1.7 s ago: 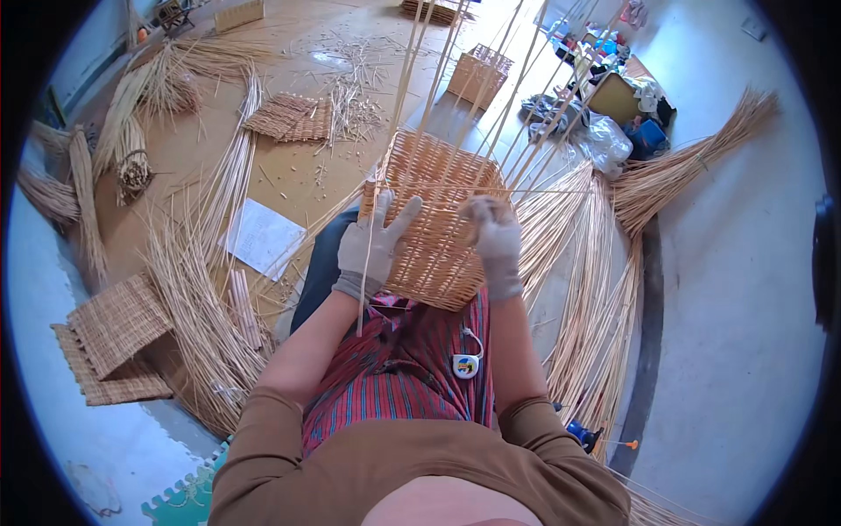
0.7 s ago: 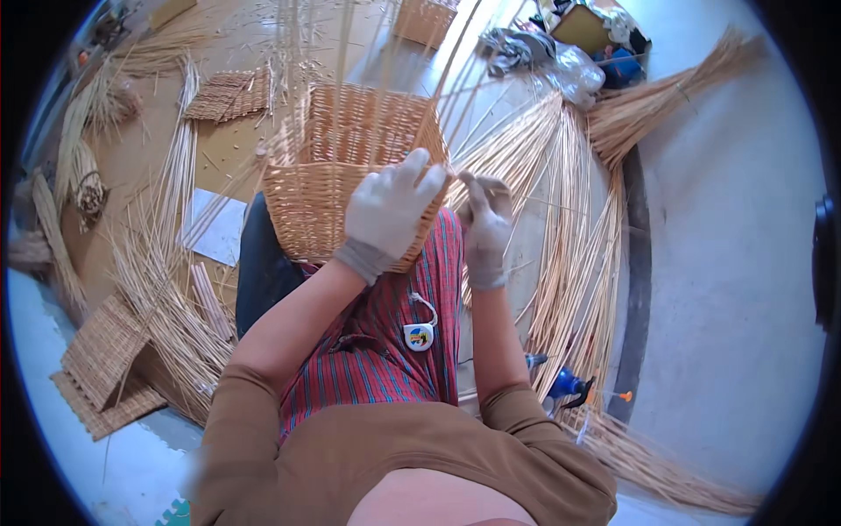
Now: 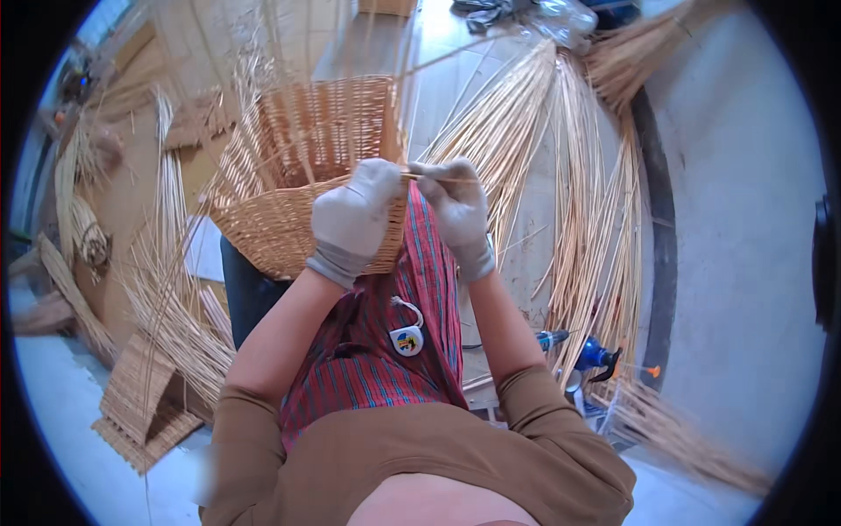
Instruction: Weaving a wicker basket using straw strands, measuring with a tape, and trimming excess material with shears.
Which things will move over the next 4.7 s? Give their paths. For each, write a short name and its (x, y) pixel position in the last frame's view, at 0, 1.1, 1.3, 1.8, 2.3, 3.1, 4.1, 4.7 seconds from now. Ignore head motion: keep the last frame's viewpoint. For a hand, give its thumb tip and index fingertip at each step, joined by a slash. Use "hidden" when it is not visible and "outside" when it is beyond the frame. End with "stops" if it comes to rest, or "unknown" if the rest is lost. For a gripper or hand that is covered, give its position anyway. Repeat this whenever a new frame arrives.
unfinished wicker basket with upright stakes: (309, 178) (314, 175) (304, 179) (318, 183) (314, 183) (317, 181) (305, 194) (303, 196)
left hand: (392, 184)/(398, 172) (406, 171)/(410, 153) (401, 182)/(412, 154) (250, 200)/(228, 193) (253, 192)/(240, 183) (255, 174)/(228, 163) (365, 194)/(365, 152) (290, 214)/(267, 188)
right hand: (424, 178)/(434, 171) (417, 113)/(416, 94) (416, 141)/(398, 124) (264, 284)/(244, 273) (334, 175)/(330, 171) (383, 169)/(384, 155) (448, 143)/(449, 145) (309, 179)/(304, 165)

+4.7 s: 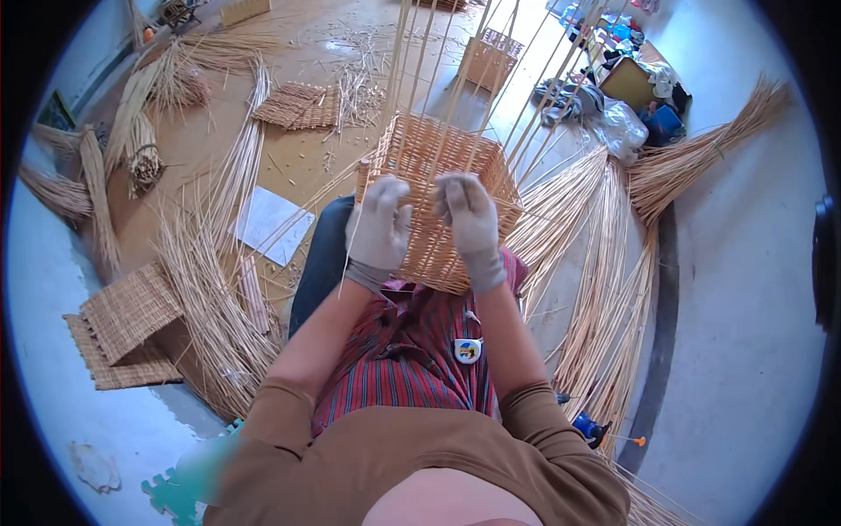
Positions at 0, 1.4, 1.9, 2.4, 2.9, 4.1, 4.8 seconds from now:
left hand: (414, 211)/(411, 182) (363, 190)/(354, 189) (369, 199)/(359, 196) (392, 183)/(386, 161) (389, 171)/(375, 159) (375, 193)/(353, 174) (419, 220)/(417, 171)
right hand: (451, 189)/(447, 178) (370, 252)/(366, 235) (364, 252)/(360, 235) (463, 187)/(466, 182) (479, 196)/(485, 184) (370, 234)/(356, 216) (463, 133)/(480, 103)

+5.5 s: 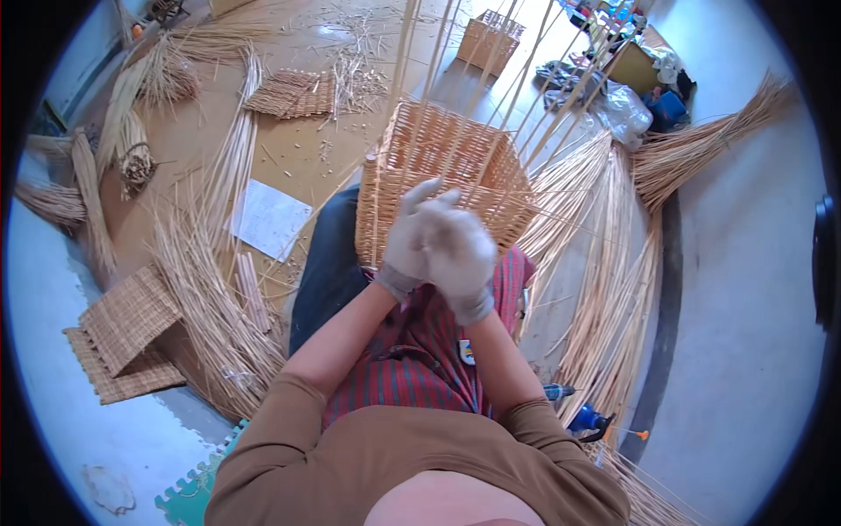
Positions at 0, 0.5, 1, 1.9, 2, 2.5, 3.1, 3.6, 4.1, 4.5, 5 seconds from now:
unfinished wicker basket with upright stakes: (444, 184) (437, 194) (437, 195) (439, 192) (437, 193) (451, 191) (440, 190) (450, 188) (440, 196) (449, 191) (426, 215)
left hand: (436, 218)/(433, 187) (394, 183)/(381, 156) (397, 169)/(386, 157) (375, 187)/(359, 168) (380, 185)/(362, 163) (403, 215)/(399, 184) (436, 211)/(445, 170) (391, 177)/(382, 150) (405, 162)/(394, 154) (393, 179)/(366, 162) (361, 208)/(348, 182)
right hand: (430, 228)/(430, 210) (468, 188)/(461, 185) (460, 142)/(483, 106) (502, 183)/(516, 154) (463, 157)/(464, 134) (490, 196)/(480, 189) (489, 214)/(507, 185) (332, 231)/(317, 207) (456, 127)/(449, 107) (515, 241)/(517, 222) (480, 288)/(490, 252)

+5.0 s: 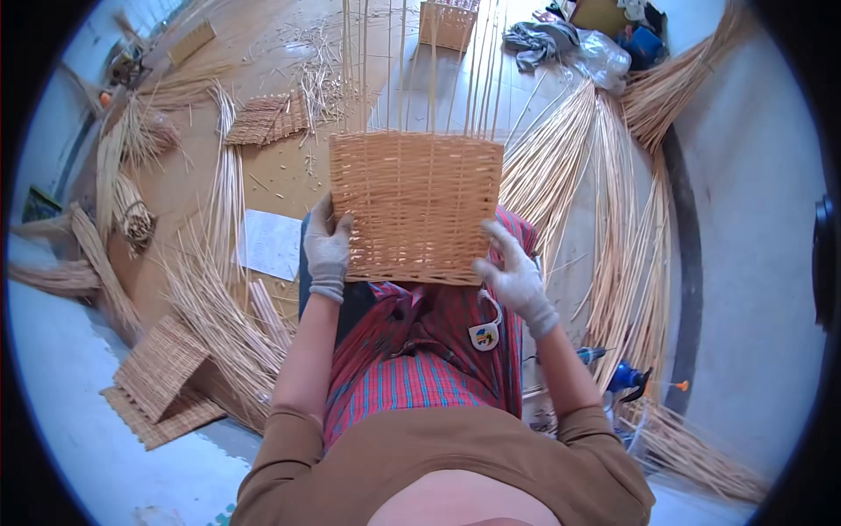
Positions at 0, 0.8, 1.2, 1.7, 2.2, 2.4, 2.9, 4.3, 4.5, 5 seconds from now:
unfinished wicker basket with upright stakes: (414, 206) (408, 197) (408, 197) (406, 202) (427, 190) (437, 186) (441, 188) (437, 195) (438, 195) (437, 202)
blue and white tape measure: (484, 337) (470, 307) (457, 245) (438, 162) (388, 272) (409, 271) (411, 232) (404, 309) (399, 315) (399, 315)
red-handled pruning shears: hidden (542, 251) (542, 251) (542, 251) (527, 253) (543, 264) hidden (515, 243) (487, 241) (473, 238)
left hand: (348, 214)/(330, 192) (496, 309)/(497, 266) (444, 234)/(442, 240) (454, 126)/(451, 134) (385, 224)/(395, 234) (394, 227)/(404, 236) (398, 185)/(414, 197) (396, 269)/(407, 275) (389, 273)/(401, 280) (391, 280)/(400, 282)
right hand: (478, 268)/(482, 230) (469, 320)/(481, 293) (512, 221)/(525, 206) (448, 165)/(473, 134) (521, 268)/(532, 259) (516, 271)/(525, 262) (520, 270)/(519, 274) (486, 262)/(492, 240) (460, 261)/(464, 241) (447, 262)/(458, 245)

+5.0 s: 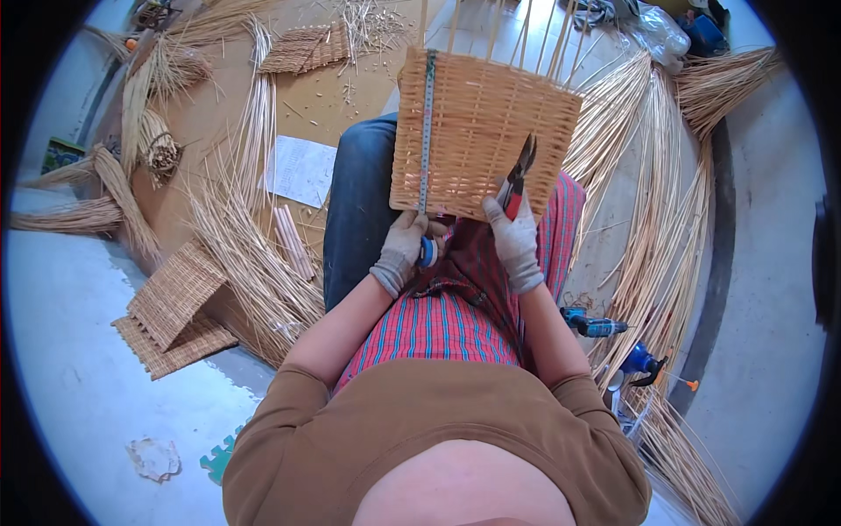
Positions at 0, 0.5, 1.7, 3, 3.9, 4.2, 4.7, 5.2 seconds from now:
unfinished wicker basket with upright stakes: (481, 138) (465, 156) (461, 134) (454, 149) (458, 154) (461, 158) (472, 157) (474, 158)
blue and white tape measure: (427, 251) (405, 188) hidden hidden (394, 161) (379, 169) hidden hidden
red-handled pruning shears: (516, 179) (471, 224) (451, 156) (426, 93) (409, 95) (428, 100) (527, 137) (529, 133)
left hand: (423, 213)/(432, 217) (407, 149)/(386, 138) (425, 154)/(412, 122) (427, 150)/(415, 121) (396, 109)/(395, 117) (362, 117)/(370, 117) (450, 146)/(455, 133) (469, 145)/(467, 125)
right hand: (485, 201)/(498, 186) (449, 243)/(470, 220) (457, 187)/(476, 142) (459, 87)/(458, 84) (436, 89)/(435, 84) (467, 97)/(456, 82) (551, 165)/(546, 124) (548, 165)/(545, 124)

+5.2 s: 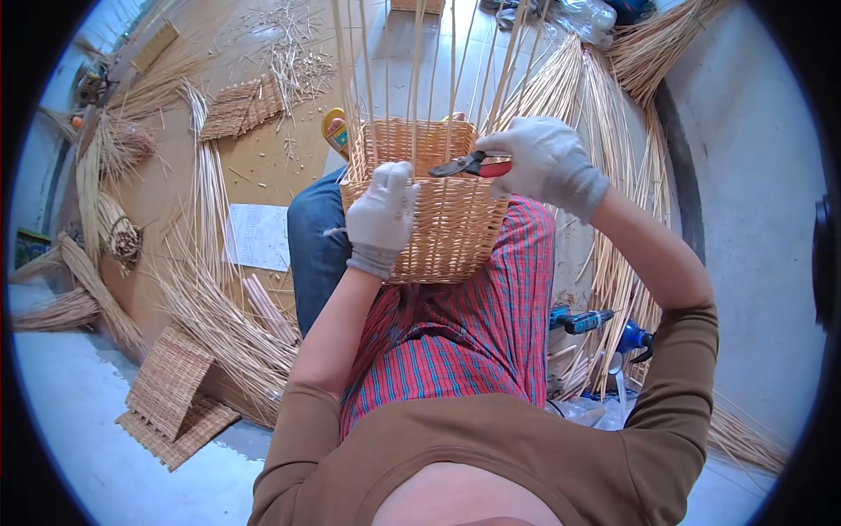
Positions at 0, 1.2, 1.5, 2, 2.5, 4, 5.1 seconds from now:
unfinished wicker basket with upright stakes: (423, 201) (427, 200) (426, 200) (428, 196) (421, 195) (393, 158) (402, 154)
red-handled pruning shears: (473, 164) (480, 163) (512, 159) (510, 173) (540, 246) (480, 100) (482, 273)
left hand: (415, 188)/(409, 168) (431, 182)/(421, 183) (427, 176)/(420, 171) (462, 194)/(462, 178) (485, 187)/(483, 181) (444, 93)/(449, 86) (476, 296)/(471, 257)
right hand: (498, 191)/(488, 149) (514, 174)/(498, 144) (544, 167)/(520, 139) (536, 167)/(533, 152) (528, 258)/(540, 234) (464, 115)/(478, 128) (465, 297)/(469, 299)

